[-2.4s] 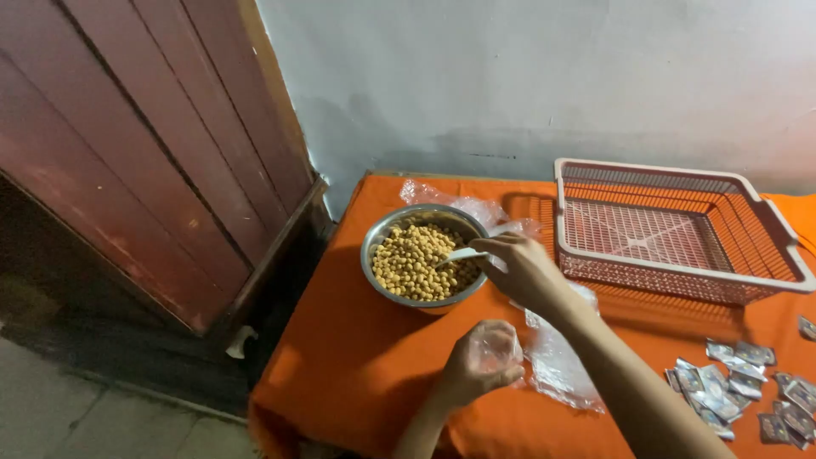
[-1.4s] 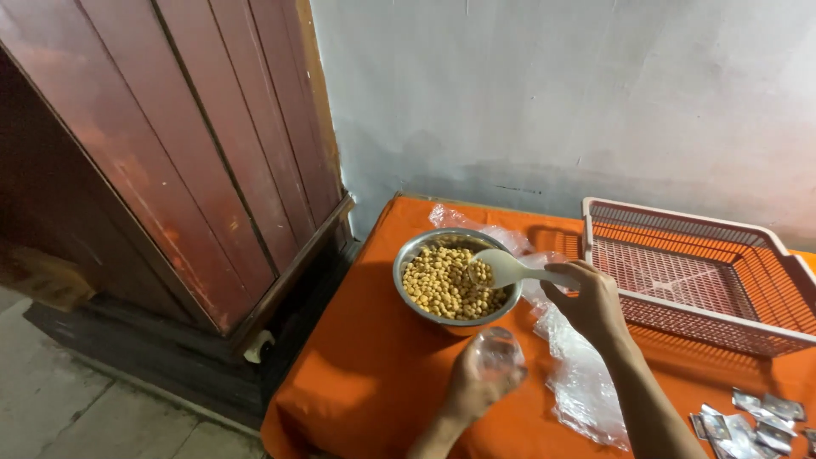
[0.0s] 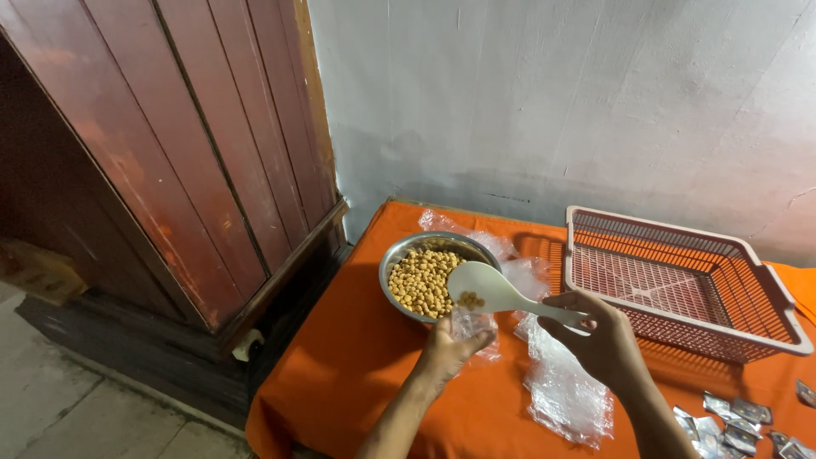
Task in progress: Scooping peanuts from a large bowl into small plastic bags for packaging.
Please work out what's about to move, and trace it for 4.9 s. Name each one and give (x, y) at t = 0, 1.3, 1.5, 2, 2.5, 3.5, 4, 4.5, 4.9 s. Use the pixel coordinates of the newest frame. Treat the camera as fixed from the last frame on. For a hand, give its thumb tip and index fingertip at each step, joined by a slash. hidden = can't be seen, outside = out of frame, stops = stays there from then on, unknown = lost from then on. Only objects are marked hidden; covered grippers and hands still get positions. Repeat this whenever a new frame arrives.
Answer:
white plastic rice spoon: (504, 296) (482, 273) (493, 276) (491, 283) (457, 288) (461, 287) (465, 288) (501, 320) (479, 286)
small clear plastic bag: (476, 334) (467, 358) (470, 350) (461, 350) (465, 365) (467, 368) (466, 367) (468, 352) (473, 369)
left hand: (495, 331)/(480, 314) (488, 366)/(478, 340) (488, 352)/(481, 332) (468, 338)/(476, 329) (484, 373)/(478, 349) (483, 375)/(479, 350) (484, 372)/(479, 350) (480, 357)/(483, 336) (490, 383)/(489, 355)
right hand: (542, 326)/(543, 308) (510, 291)/(515, 282) (528, 299)/(531, 286) (527, 314)/(527, 295) (485, 300)/(486, 290) (483, 299)/(482, 285) (496, 303)/(496, 290) (538, 348)/(536, 328) (504, 302)/(502, 287)

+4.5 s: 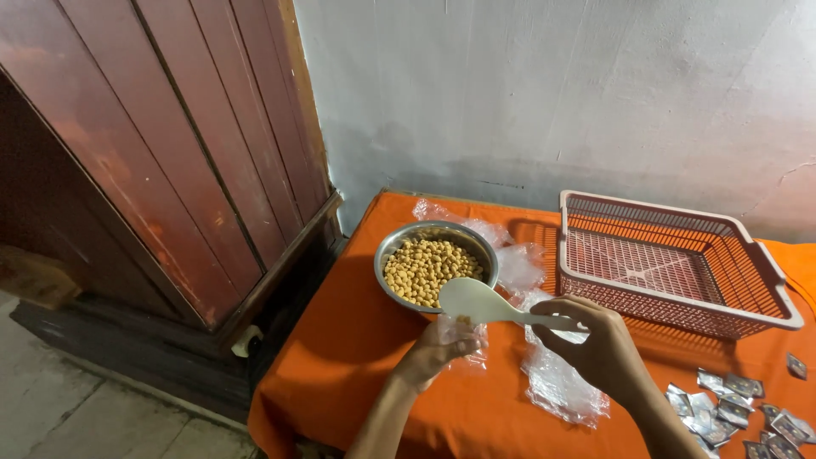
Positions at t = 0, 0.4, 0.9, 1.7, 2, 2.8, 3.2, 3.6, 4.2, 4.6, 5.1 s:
white plastic rice spoon: (497, 307) (475, 275) (476, 279) (473, 283) (449, 287) (495, 309) (444, 283) (446, 286) (497, 309) (439, 281) (451, 291)
small clear plastic bag: (465, 340) (471, 357) (467, 354) (469, 356) (461, 368) (465, 348) (477, 370) (466, 362) (465, 349) (473, 372) (469, 367)
left hand: (477, 345)/(480, 324) (488, 371)/(486, 343) (485, 358)/(481, 340) (484, 365)/(484, 341) (476, 370)/(476, 347) (477, 351)/(486, 330) (492, 374)/(495, 349) (480, 365)/(481, 343) (480, 352)/(488, 335) (485, 380)/(488, 351) (481, 372)/(486, 349)
right hand: (535, 334)/(532, 314) (499, 289)/(497, 274) (508, 296)/(507, 284) (503, 301)/(502, 286) (473, 298)/(474, 286) (534, 334)/(531, 317) (468, 296)/(471, 282) (475, 298)/(474, 288) (534, 332)/(530, 316) (464, 295)/(466, 280) (480, 300)/(479, 293)

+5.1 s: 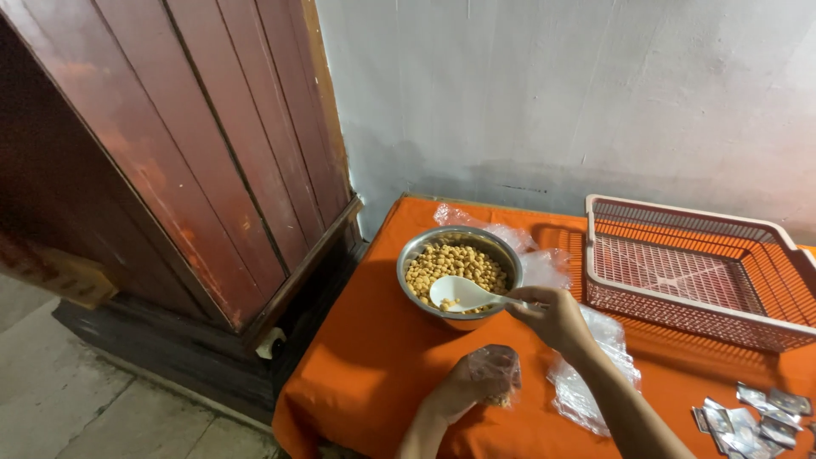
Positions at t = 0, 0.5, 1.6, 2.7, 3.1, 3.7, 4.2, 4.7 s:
white plastic rice spoon: (477, 297) (482, 293) (518, 313) (507, 286) (513, 281) (512, 307) (508, 302) (463, 291)
small clear plastic bag: (496, 375) (484, 359) (490, 353) (487, 358) (486, 358) (486, 360) stops
left hand: (508, 380)/(513, 357) (500, 361)/(501, 344) (502, 353)/(505, 335) (494, 362)/(504, 343) (500, 365)/(506, 345) (497, 367)/(504, 347) (491, 367)/(503, 346) (499, 366)/(502, 346)
right hand: (506, 307)/(505, 299) (513, 307)/(511, 293) (554, 338)/(550, 318) (539, 308)/(538, 294) (541, 309)/(542, 296) (548, 335)/(546, 321) (543, 337)/(544, 316) (491, 305)/(493, 294)

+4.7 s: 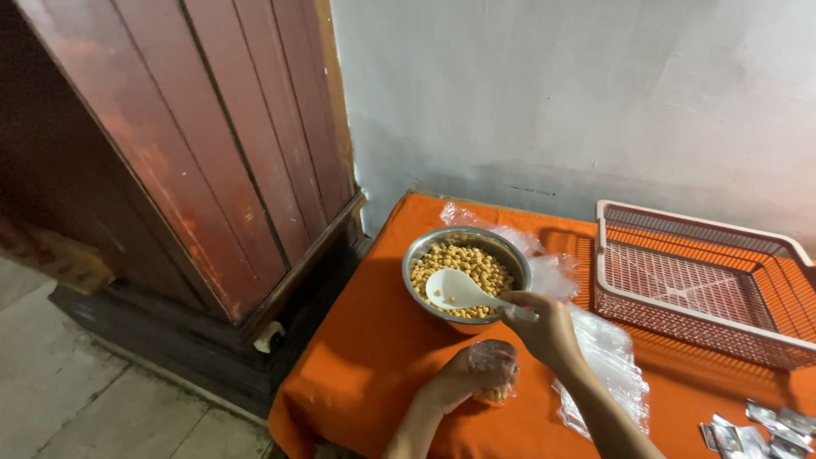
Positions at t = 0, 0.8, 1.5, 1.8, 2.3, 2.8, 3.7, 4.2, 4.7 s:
white plastic rice spoon: (472, 295) (470, 296) (469, 295) (498, 304) (524, 316) (485, 298) (518, 290) (545, 302) (544, 282)
small clear plastic bag: (492, 371) (494, 370) (494, 368) (493, 365) (496, 367) (496, 367) (528, 341) (523, 329) (524, 330)
left hand: (507, 374)/(510, 353) (509, 373)/(512, 352) (509, 370)/(511, 352) (507, 369)/(511, 350) (507, 375)/(510, 351) (513, 379)/(511, 354) (542, 346)/(553, 331) (537, 333)/(543, 327) (528, 316)/(525, 316)
right hand: (500, 310)/(502, 299) (496, 308)/(499, 300) (497, 310)/(498, 296) (531, 321)/(529, 312) (568, 353)/(563, 335) (511, 313)/(512, 302) (548, 309)/(546, 299) (586, 318)/(583, 308) (583, 299)/(576, 284)

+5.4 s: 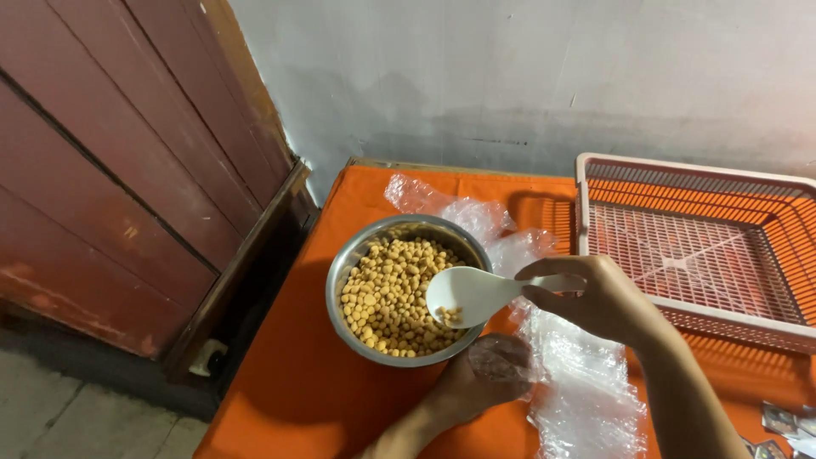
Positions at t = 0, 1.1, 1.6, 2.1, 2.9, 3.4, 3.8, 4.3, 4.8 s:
white plastic rice spoon: (492, 292) (462, 304) (509, 308) (483, 282) (479, 285) (507, 315) (481, 284) (454, 302) (475, 292)
left hand: (525, 384)/(524, 351) (518, 382)/(511, 363) (477, 338)/(496, 332) (515, 382)/(509, 367) (517, 387)/(510, 359) (499, 375)/(505, 342) (516, 386)/(511, 365) (517, 387)/(511, 358) (516, 386)/(514, 358)
right hand: (528, 298)/(518, 282) (489, 309)/(480, 294) (550, 313)/(533, 296) (531, 299)/(515, 279) (516, 292)/(506, 272) (550, 319)/(537, 304) (523, 302)/(510, 284) (485, 309)/(475, 294) (509, 297)/(499, 279)

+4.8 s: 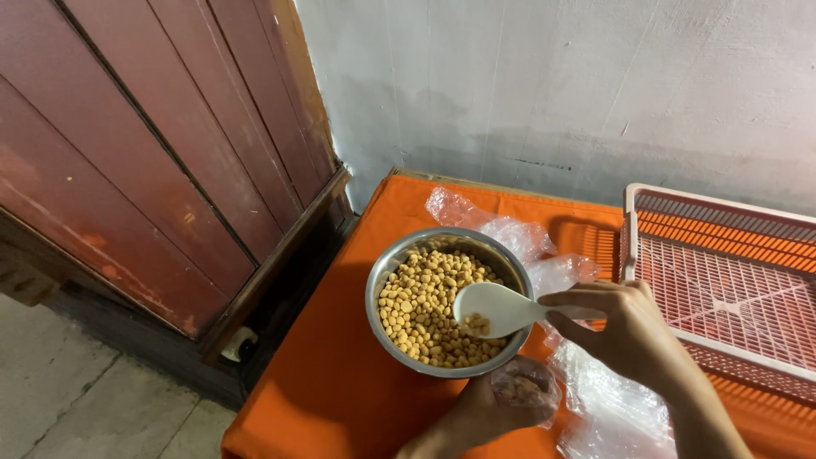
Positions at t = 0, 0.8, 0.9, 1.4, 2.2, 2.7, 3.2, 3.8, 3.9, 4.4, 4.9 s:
white plastic rice spoon: (514, 310) (563, 339) (560, 343) (481, 320) (473, 323) (469, 317) (543, 314) (575, 327) (557, 300) (492, 313) (487, 304)
small clear plastic bag: (525, 389) (524, 391) (525, 392) (522, 387) (543, 397) (545, 401) (538, 387) (529, 385) (532, 385) (540, 396) (536, 394)
left hand: (550, 411)/(548, 382) (534, 394)/(542, 364) (549, 409)/(546, 372) (544, 407)/(548, 377) (537, 421)/(542, 378) (558, 428)/(554, 388) (552, 405)/(545, 377) (547, 403)/(538, 368) (548, 406)/(538, 373) (556, 418)/(553, 375) (554, 417)/(554, 381)
right hand: (549, 319)/(540, 301) (606, 352)/(594, 333) (608, 353)/(595, 334) (535, 397)/(540, 384) (517, 332)/(516, 305) (518, 319)/(510, 299) (600, 325)/(580, 300) (629, 348)/(610, 328) (609, 330)/(590, 305) (534, 317)/(527, 299) (529, 307)/(526, 295)

